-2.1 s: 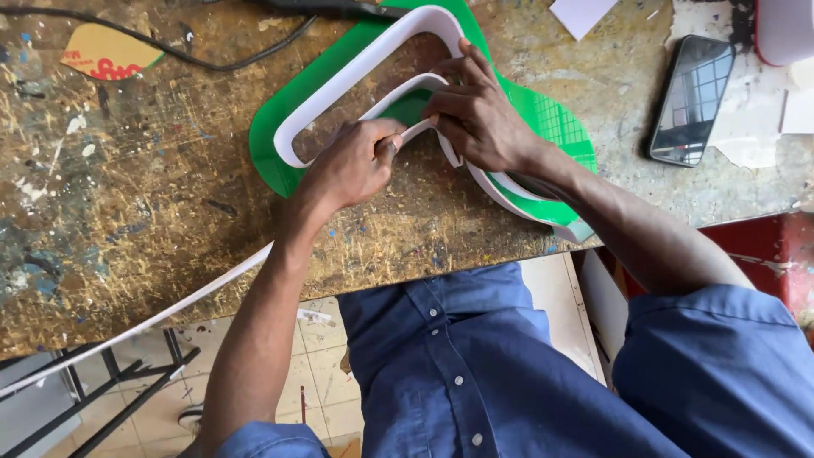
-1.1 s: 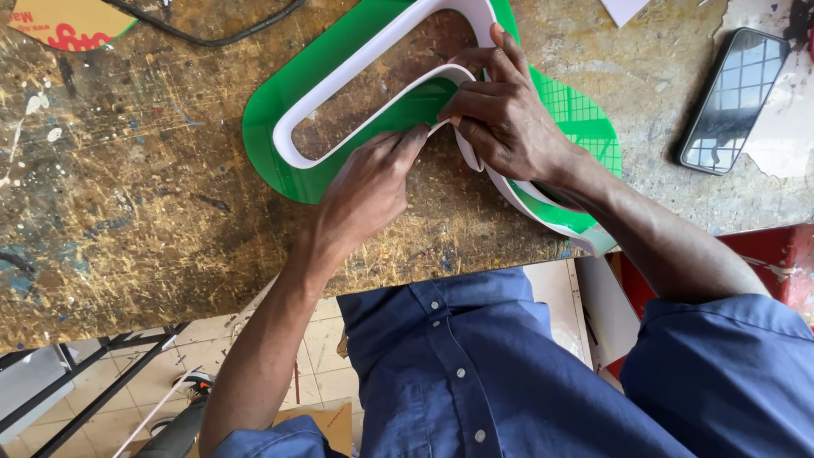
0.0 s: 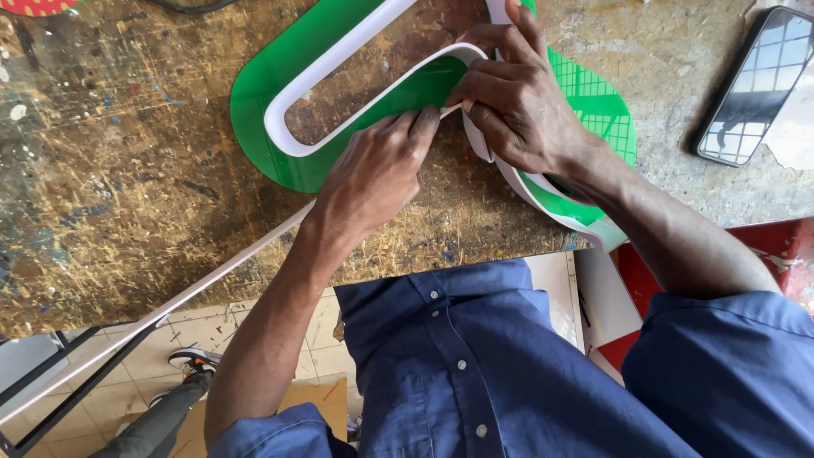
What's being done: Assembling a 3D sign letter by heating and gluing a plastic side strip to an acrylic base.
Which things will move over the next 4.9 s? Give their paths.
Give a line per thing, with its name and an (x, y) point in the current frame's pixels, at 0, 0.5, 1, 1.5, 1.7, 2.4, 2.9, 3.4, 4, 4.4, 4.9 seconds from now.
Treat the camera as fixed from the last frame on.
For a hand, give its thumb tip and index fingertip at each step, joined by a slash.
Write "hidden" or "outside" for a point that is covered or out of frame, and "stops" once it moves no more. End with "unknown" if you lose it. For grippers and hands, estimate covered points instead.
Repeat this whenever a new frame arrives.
left hand: (402, 149)/(436, 109) (403, 145)/(435, 108) (404, 143)/(436, 109) (404, 150)/(434, 106) (403, 152)/(434, 112) (430, 143)/(438, 111) (422, 145)/(435, 132) (418, 148)/(436, 114) (418, 150)/(434, 115) (414, 147)/(434, 115) (413, 143)/(433, 117)
right hand: (468, 98)/(454, 104) (448, 100)/(474, 106) (450, 101)/(442, 96) (449, 99)/(452, 105) (447, 102)/(454, 108) (447, 101)/(478, 112) (447, 104)/(467, 113) (447, 102)/(465, 114) (448, 101)/(472, 113) (452, 93)/(437, 82) (460, 84)/(449, 83)

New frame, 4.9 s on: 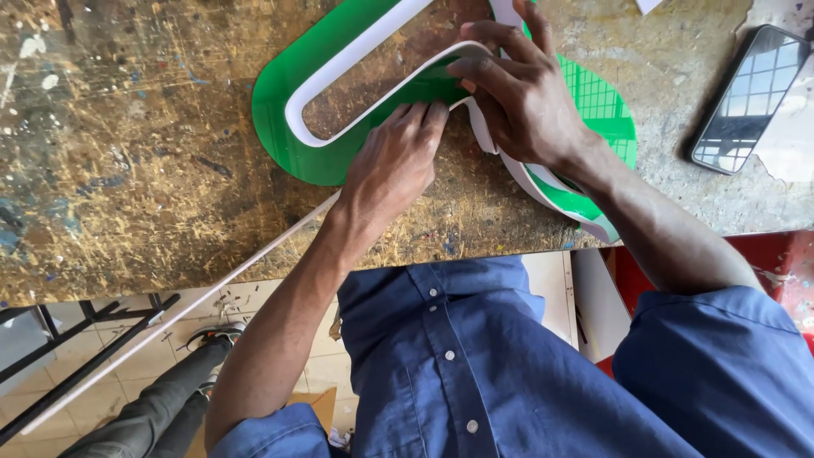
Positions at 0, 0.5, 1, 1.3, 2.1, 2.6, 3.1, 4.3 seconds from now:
long white plastic strip: (443, 113) (442, 112) (390, 144) (404, 141) (403, 143) (412, 143) (411, 146) (407, 137)
left hand: (421, 135)/(441, 111) (414, 138)/(441, 110) (406, 142)/(436, 122) (410, 135)/(427, 129) (413, 135)/(419, 126) (428, 137)/(425, 124) (438, 127)/(427, 127) (424, 131)/(424, 104)
right hand: (470, 75)/(459, 74) (458, 40)/(445, 28) (409, 48)/(391, 10) (422, 35)/(413, 18) (422, 41)/(414, 15) (413, 43)/(404, 9) (441, 39)/(408, 9) (421, 44)/(404, 13)

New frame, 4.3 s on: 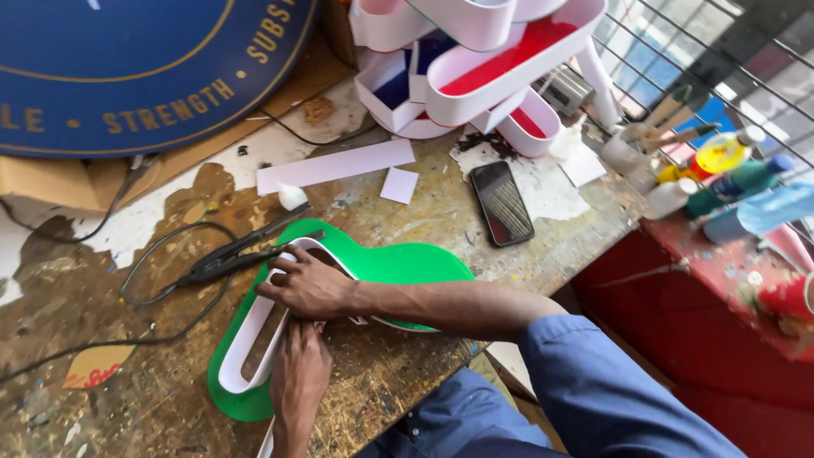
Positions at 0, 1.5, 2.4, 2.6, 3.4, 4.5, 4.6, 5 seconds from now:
long white plastic strip: (308, 346) (313, 349) (313, 343) (313, 343) (316, 327) (310, 337) stops
left hand: (316, 336)/(310, 320) (322, 330)/(316, 337) (323, 327)/(310, 321) (324, 327)/(311, 323) (314, 328)/(315, 324) (309, 357)/(311, 340) (302, 368)/(306, 343) (303, 374)/(307, 334)
right hand: (279, 296)/(261, 289) (278, 296)/(258, 287) (278, 286)/(263, 288) (277, 285)/(260, 286) (266, 290)/(256, 293) (273, 297)/(246, 299) (277, 297)/(245, 300) (272, 300)/(243, 306)

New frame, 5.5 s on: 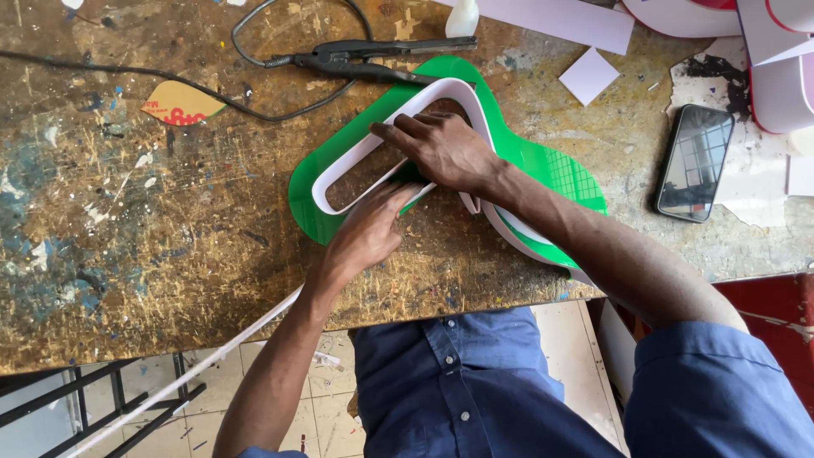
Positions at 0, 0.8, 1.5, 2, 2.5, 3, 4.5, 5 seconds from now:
long white plastic strip: (411, 201) (416, 204) (409, 202) (416, 200) (417, 198) (417, 200) (383, 214) (381, 212)
small white glue bottle: (462, 20) (462, 20) (462, 20) (462, 20) (462, 20) (460, 19) (423, 150) (413, 159)
left hand: (386, 228)/(421, 182) (396, 232)/(424, 193) (394, 232)/(404, 197) (406, 213)/(410, 207) (405, 211)/(408, 207) (412, 212)/(405, 204) (402, 206)/(409, 211) (397, 204)/(407, 213)
right hand: (416, 137)/(373, 129) (415, 146)/(373, 133) (422, 147)/(372, 129) (420, 140)/(376, 118) (421, 111)/(398, 92) (451, 45)/outside (426, 134)/(409, 140) (411, 143)/(397, 151)

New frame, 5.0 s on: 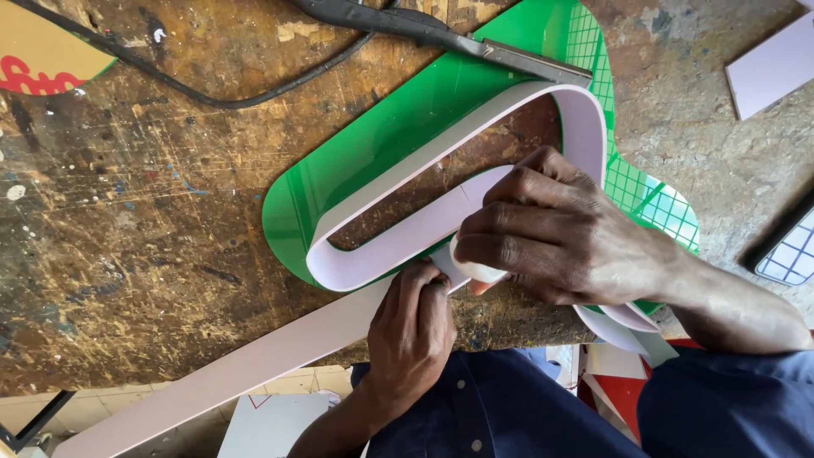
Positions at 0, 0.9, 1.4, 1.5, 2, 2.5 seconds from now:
long white plastic strip: (407, 290) (428, 277) (437, 279) (440, 289) (445, 273) (421, 283)
small white glue bottle: (478, 261) (570, 224) (761, 126) (728, 115) hidden hidden
left hand: (431, 278)/(446, 299) (440, 282)/(450, 292) (436, 286)/(452, 272) (435, 299)/(472, 267) (433, 282)/(470, 254) (413, 287)/(416, 287)
right hand: (489, 268)/(453, 246) (596, 211)/(547, 199) (700, 139)/(746, 80) (694, 131)/(735, 84) (741, 240)/(721, 240) (546, 256)/(483, 234)

